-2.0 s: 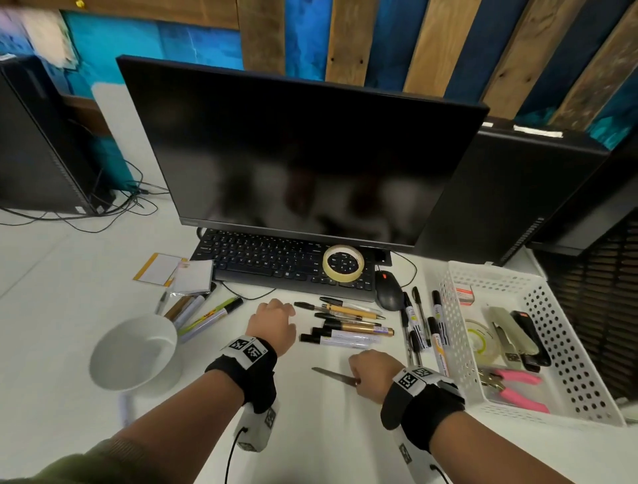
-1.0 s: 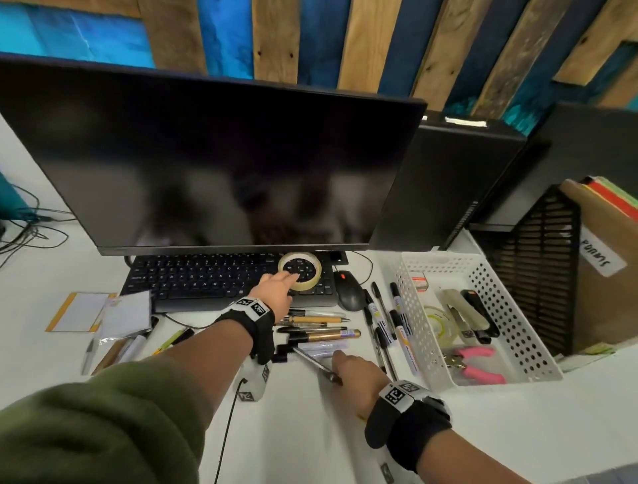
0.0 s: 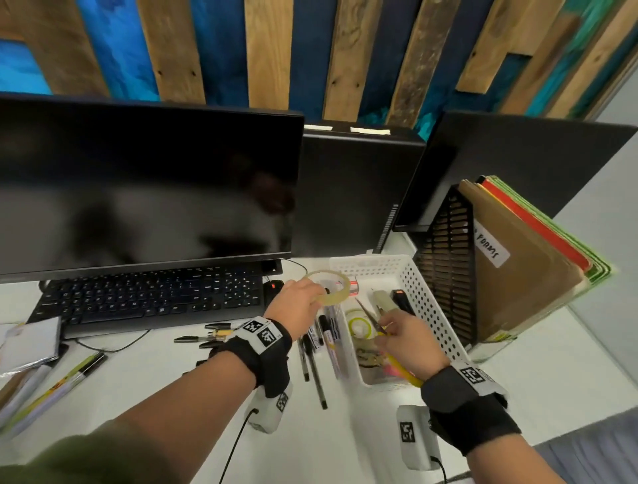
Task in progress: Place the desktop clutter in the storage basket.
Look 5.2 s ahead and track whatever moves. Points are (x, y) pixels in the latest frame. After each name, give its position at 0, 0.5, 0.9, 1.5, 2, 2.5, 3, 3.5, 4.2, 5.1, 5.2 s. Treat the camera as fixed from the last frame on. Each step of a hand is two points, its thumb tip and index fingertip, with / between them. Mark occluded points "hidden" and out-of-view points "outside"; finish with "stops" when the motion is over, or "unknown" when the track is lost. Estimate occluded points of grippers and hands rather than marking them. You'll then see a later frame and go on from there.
yellow-handled scissors: (387, 344) (449, 355) (436, 337) (439, 354) (433, 344) (438, 345) stops
roll of clear tape: (327, 287) (373, 321) (372, 325) (368, 325) stops
orange-edged card pack: outside outside outside outside outside outside outside outside outside (5, 346) (4, 351)
left hand: (319, 299)/(326, 290) (363, 325)/(371, 320) (356, 331)/(363, 311) (351, 334)/(356, 317) (360, 323)/(354, 312) (317, 328)/(318, 326) (199, 357)/(198, 349) outside outside outside outside
right hand: (373, 338)/(378, 325) (436, 331)/(440, 325) (421, 308)/(419, 305) (432, 313)/(428, 312) (431, 312)/(425, 309) (355, 311)/(351, 317) (268, 333)/(264, 342) (136, 352)/(134, 360) (54, 345)/(63, 340) (41, 351)/(39, 320) (42, 352)/(39, 321)

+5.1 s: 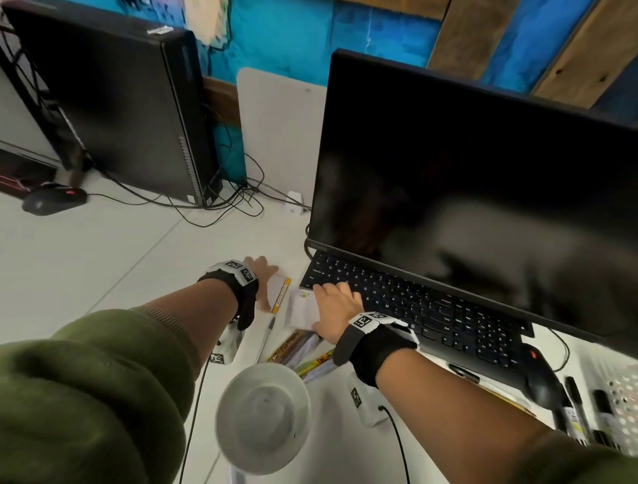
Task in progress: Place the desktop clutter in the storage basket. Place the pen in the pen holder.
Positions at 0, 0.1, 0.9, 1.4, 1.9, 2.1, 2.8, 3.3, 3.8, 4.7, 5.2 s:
orange-edged card pack: (278, 292) (272, 294) (306, 278) (379, 299) (474, 355) (528, 338) outside outside outside outside outside
white wrapped notepad: (302, 308) (302, 308) (345, 315) (407, 315) (491, 354) (538, 379) outside outside outside outside outside
left hand: (262, 317)/(273, 269) (262, 322)/(268, 275) (299, 258)/(308, 243) (367, 284)/(370, 269) (480, 337)/(473, 316) (537, 370)/(523, 340) outside outside outside outside (504, 455)/(494, 433)
right hand: (315, 319)/(315, 287) (315, 320)/(315, 288) (368, 319)/(365, 301) (424, 331)/(442, 297) (505, 377)/(503, 343) (548, 398)/(536, 374) outside outside outside outside (612, 459)/(592, 437)

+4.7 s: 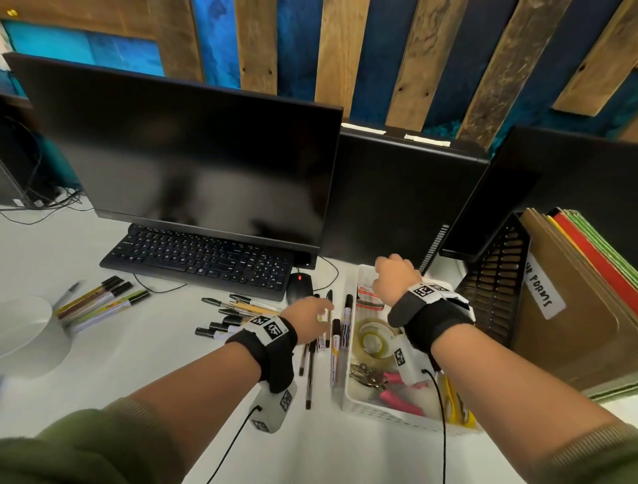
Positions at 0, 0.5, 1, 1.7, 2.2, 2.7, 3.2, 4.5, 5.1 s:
white marker with black cap: (112, 310) (112, 310) (112, 310) (112, 310) (120, 340) (63, 261) (43, 300) (21, 326) (21, 326)
left hand: (330, 320)/(333, 303) (219, 332)/(226, 324) (53, 304)/(62, 301) outside outside outside (14, 289)/(25, 265) (8, 286)/(17, 286) (67, 285)/(59, 288)
right hand: (381, 278)/(378, 269) (272, 309)/(274, 303) (160, 319)/(162, 311) (124, 324)/(121, 300) (138, 335)/(145, 314) (80, 259)/(85, 258) (50, 286)/(57, 270) (134, 302)/(130, 286) (151, 316)/(138, 310)

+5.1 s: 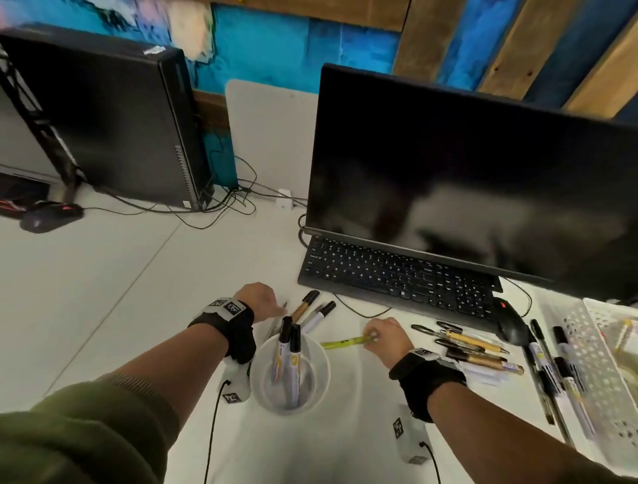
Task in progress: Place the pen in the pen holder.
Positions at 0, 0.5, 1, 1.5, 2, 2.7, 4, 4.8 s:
lime green pen: (347, 342) (343, 328) (350, 302) (310, 355) (305, 367) (305, 367) (305, 367) hidden
clear ballpoint pen: (277, 317) (278, 309) (263, 295) (270, 321) (280, 354) stops
gold marker with black cap: (304, 305) (304, 305) (304, 305) (304, 305) (304, 305) (304, 309) (271, 286) (276, 350)
white marker with black cap: (317, 317) (317, 317) (317, 317) (317, 317) (317, 317) (320, 318) (336, 321) (309, 371)
left hand: (287, 308)/(270, 308) (274, 311)/(266, 314) (265, 271)/(267, 249) (276, 295)/(278, 268) (285, 315)/(283, 299) (290, 321)/(300, 315) (272, 292)/(264, 235) (286, 333)/(285, 306)
right hand: (366, 343)/(361, 339) (366, 333)/(369, 325) (369, 277)/(365, 278) (314, 325)/(321, 324) (328, 302)/(323, 305) (341, 318)/(329, 300) (360, 290)/(359, 297) (314, 347)/(324, 340)

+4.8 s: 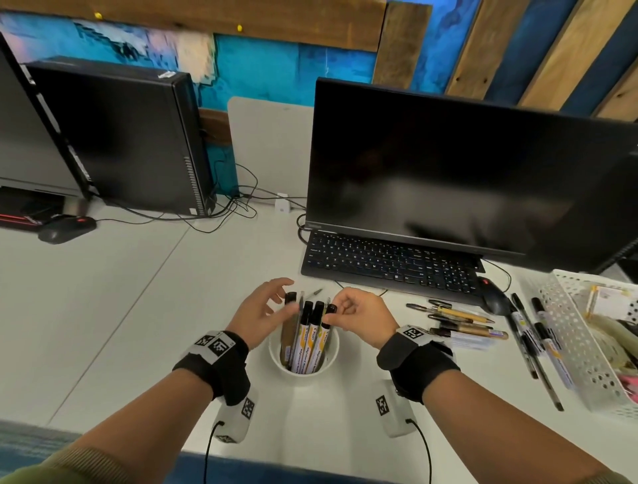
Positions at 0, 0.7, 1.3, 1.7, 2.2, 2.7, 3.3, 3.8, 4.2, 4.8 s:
gold marker with black cap: (288, 327) (376, 310) stops
clear ballpoint pen: (314, 293) (306, 294) (284, 288) (303, 299) (348, 313) (354, 322) (377, 288) (399, 313) stops
white plastic cup: (304, 349) (303, 347) (302, 345) (330, 339) (393, 333) (408, 340) stops
white marker with black cap: hidden (452, 338) (452, 338) (452, 338) (452, 340) (451, 342) (480, 326) (447, 323) stops
white marker with black cap: hidden (458, 334) (458, 334) (458, 334) (458, 334) (458, 334) (458, 334) (466, 336) (472, 338) (481, 340)
gold marker with black cap: (474, 330) (474, 330) (474, 330) (474, 330) (474, 330) (474, 330) (474, 330) (474, 330) (474, 330) (454, 327)
left hand: (299, 304)/(295, 284) (279, 302)/(287, 305) (272, 304)/(278, 304) (296, 318)/(303, 309) (345, 332)/(346, 316) (350, 337)/(351, 327) (364, 284)/(369, 287) (387, 321)/(382, 319) (383, 318)/(371, 302) (464, 332)/(461, 329)
right hand: (323, 317)/(331, 311) (335, 326)/(328, 329) (329, 331)/(324, 340) (357, 326)/(359, 343) (414, 322)/(413, 331) (461, 339)/(448, 339) (462, 319)/(467, 323) (427, 320)/(435, 323) (432, 320)/(440, 314) (482, 342)/(469, 341)

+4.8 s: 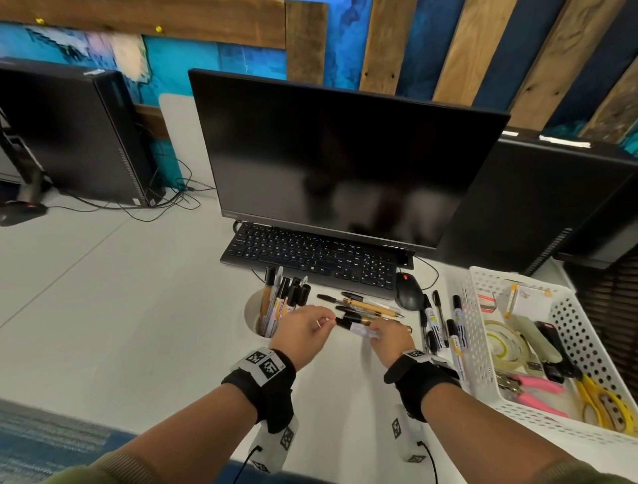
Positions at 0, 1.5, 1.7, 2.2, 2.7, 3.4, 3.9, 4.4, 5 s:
white marker with black cap: (357, 327) (296, 280) (270, 278) (270, 307) (263, 297) hidden hidden hidden hidden
gold marker with black cap: (365, 320) (356, 305) (342, 286) (296, 310) stops
orange pen with black cap: (368, 314) (368, 314) (368, 314) (368, 314) (368, 314) (368, 314) (368, 314) (355, 318) (339, 320)
clear pen with black cap: (363, 299) (363, 299) (363, 299) (363, 299) (363, 299) (363, 299) (363, 299) (364, 303) (373, 313)
bamboo pen: (374, 308) (374, 308) (374, 308) (374, 308) (374, 308) (374, 308) (374, 308) (363, 311) (376, 336)
left hand: (332, 316)/(335, 315) (300, 271)/(300, 264) (271, 268)/(267, 256) (268, 303)/(270, 293) (266, 305)/(267, 274) (332, 307)/(337, 305) (355, 318)/(353, 313) (347, 313)/(338, 314) (338, 326)/(333, 326)
right hand: (378, 333)/(369, 333) (354, 302)/(356, 307) (344, 277)/(345, 273) (293, 311)/(295, 307) (291, 310)/(296, 314) (375, 334)/(375, 328) (386, 318)/(378, 306) (378, 311)/(376, 307) (377, 336)/(388, 329)

